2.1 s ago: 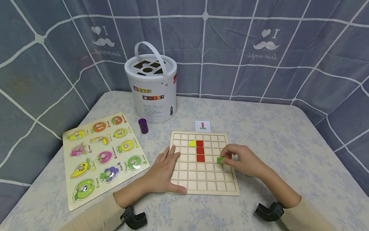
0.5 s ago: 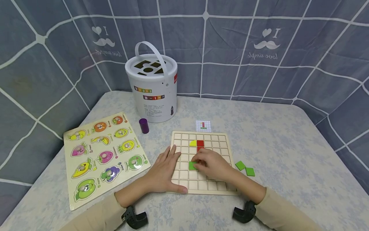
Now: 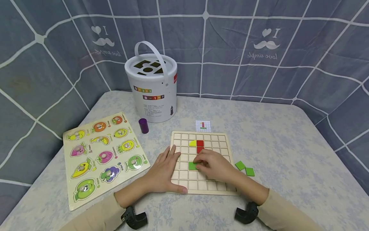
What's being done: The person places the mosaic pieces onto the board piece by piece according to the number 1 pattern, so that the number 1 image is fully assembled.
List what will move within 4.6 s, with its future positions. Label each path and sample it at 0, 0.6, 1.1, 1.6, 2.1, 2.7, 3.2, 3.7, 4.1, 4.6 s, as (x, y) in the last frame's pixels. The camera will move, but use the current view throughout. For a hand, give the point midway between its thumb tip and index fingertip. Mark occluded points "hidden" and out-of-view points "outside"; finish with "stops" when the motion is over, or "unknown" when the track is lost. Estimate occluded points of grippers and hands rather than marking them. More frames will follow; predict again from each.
green square mosaic tile: (240, 166) (240, 166) (240, 166) (240, 166) (239, 165) (238, 165) (231, 163) (219, 161) (208, 164) (201, 166)
right hand: (193, 166) (211, 165) (228, 162) (238, 161) (237, 166) (235, 164) (227, 161) (216, 160) (204, 163) (196, 167)

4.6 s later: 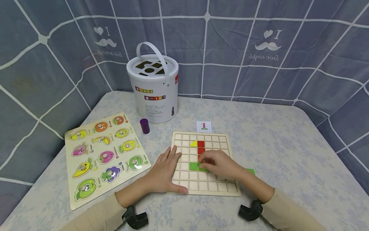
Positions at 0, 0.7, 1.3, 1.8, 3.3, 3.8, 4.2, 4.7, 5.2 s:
green square mosaic tile: (251, 172) (251, 172) hidden hidden (252, 172) (250, 170) (244, 167) (231, 165) (218, 166)
right hand: (197, 167) (198, 167) (212, 166) (228, 165) (250, 171) (248, 167) (242, 165) (229, 163) (215, 164)

